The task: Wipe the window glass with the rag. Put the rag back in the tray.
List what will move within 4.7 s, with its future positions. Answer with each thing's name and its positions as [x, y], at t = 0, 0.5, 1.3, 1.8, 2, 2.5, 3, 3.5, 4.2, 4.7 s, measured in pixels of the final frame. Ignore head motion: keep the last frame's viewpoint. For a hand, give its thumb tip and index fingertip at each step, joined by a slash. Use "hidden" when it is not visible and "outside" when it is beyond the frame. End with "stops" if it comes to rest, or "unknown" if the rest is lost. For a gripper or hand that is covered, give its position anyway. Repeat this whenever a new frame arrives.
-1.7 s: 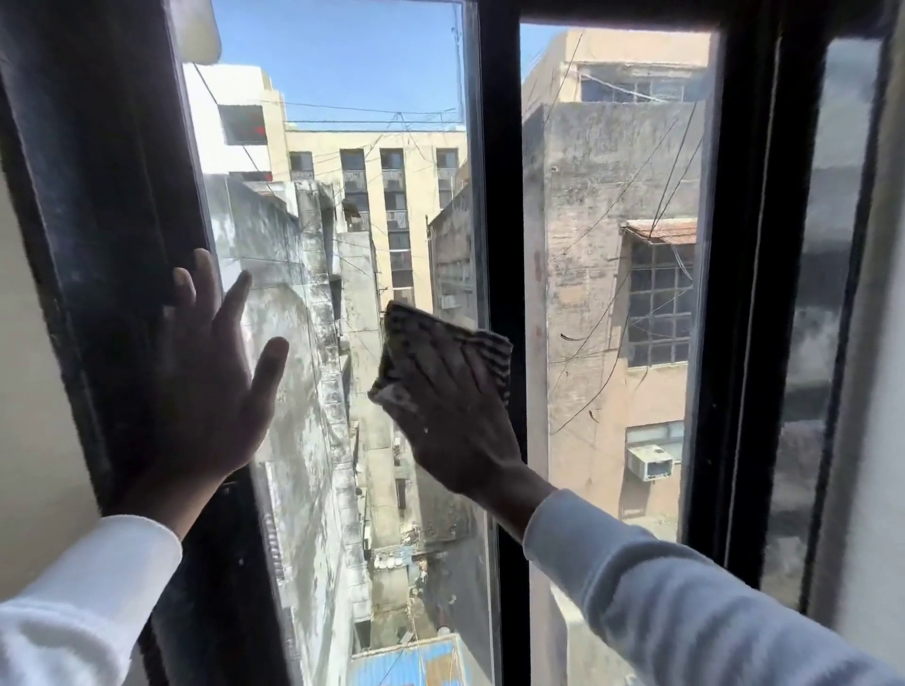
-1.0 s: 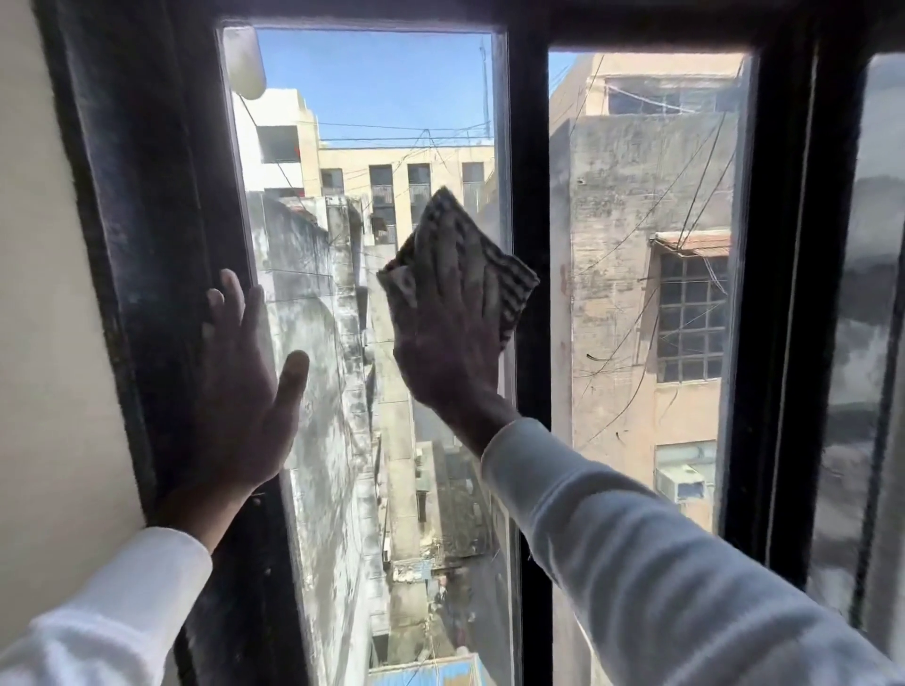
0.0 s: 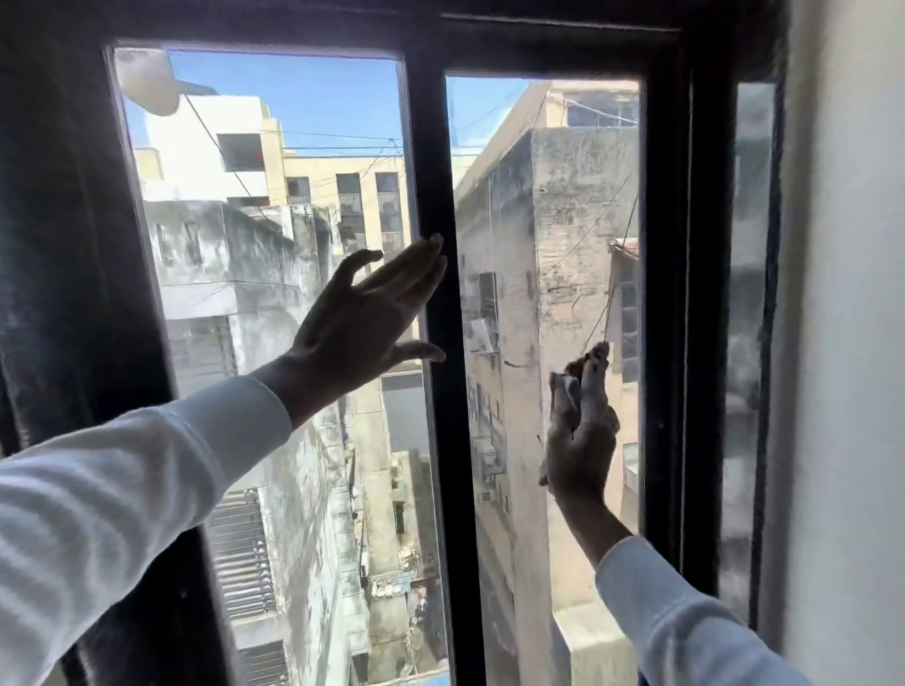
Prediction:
blue and white checkered rag: [578, 405] [558, 318] [517, 397] [629, 370] [545, 383] [592, 356] [544, 368] outside outside outside
left hand: [442, 342]/[436, 245] [435, 339]/[435, 244] [438, 341]/[434, 244] [442, 339]/[439, 245] [444, 338]/[440, 242] [446, 341]/[443, 242] [515, 337]/[486, 318] [674, 671]/outside outside outside
right hand: [560, 392]/[580, 360] [521, 335]/[532, 288] [482, 440]/[473, 390] [587, 360]/[619, 332] [507, 418]/[511, 366] [555, 321]/[606, 319] [599, 322]/[529, 340] outside outside outside

